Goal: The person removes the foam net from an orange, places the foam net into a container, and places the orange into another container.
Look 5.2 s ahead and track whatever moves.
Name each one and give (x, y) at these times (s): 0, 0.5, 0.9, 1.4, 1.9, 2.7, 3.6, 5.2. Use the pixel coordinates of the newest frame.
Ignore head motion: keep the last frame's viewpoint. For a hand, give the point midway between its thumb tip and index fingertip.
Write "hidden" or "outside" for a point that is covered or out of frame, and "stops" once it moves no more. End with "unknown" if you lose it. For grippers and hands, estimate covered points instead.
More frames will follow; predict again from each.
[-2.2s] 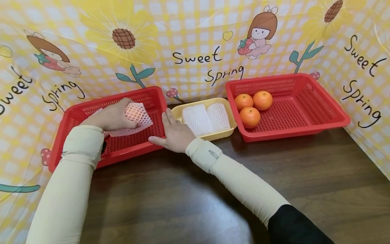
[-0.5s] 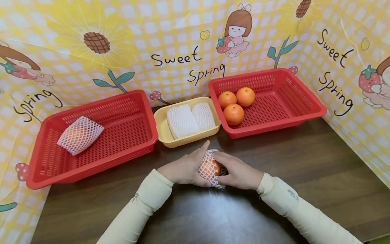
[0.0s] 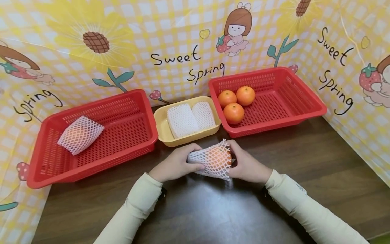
orange: (218, 159) (228, 159) (233, 160) (249, 124) (256, 98) (252, 108) stops
white foam net: (210, 161) (177, 88) (202, 110) stops
left hand: (199, 159) (181, 105) (204, 122) (203, 116) (225, 112) (226, 113) (213, 116) unknown
right hand: (216, 158) (222, 157) (227, 158) (242, 121) (249, 98) (246, 105) (231, 104) unknown

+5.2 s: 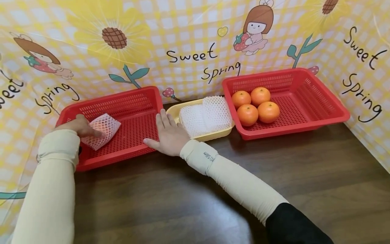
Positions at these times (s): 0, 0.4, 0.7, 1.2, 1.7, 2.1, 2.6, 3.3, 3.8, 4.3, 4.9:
orange: hidden (106, 132) (110, 118) (126, 119) (184, 157) (215, 172) (232, 168) (245, 168) (251, 167) (278, 133) (289, 73)
white foam net: hidden (110, 131) (116, 117) (133, 117) (187, 155) (214, 170) (223, 166) (183, 101) (184, 118) stops

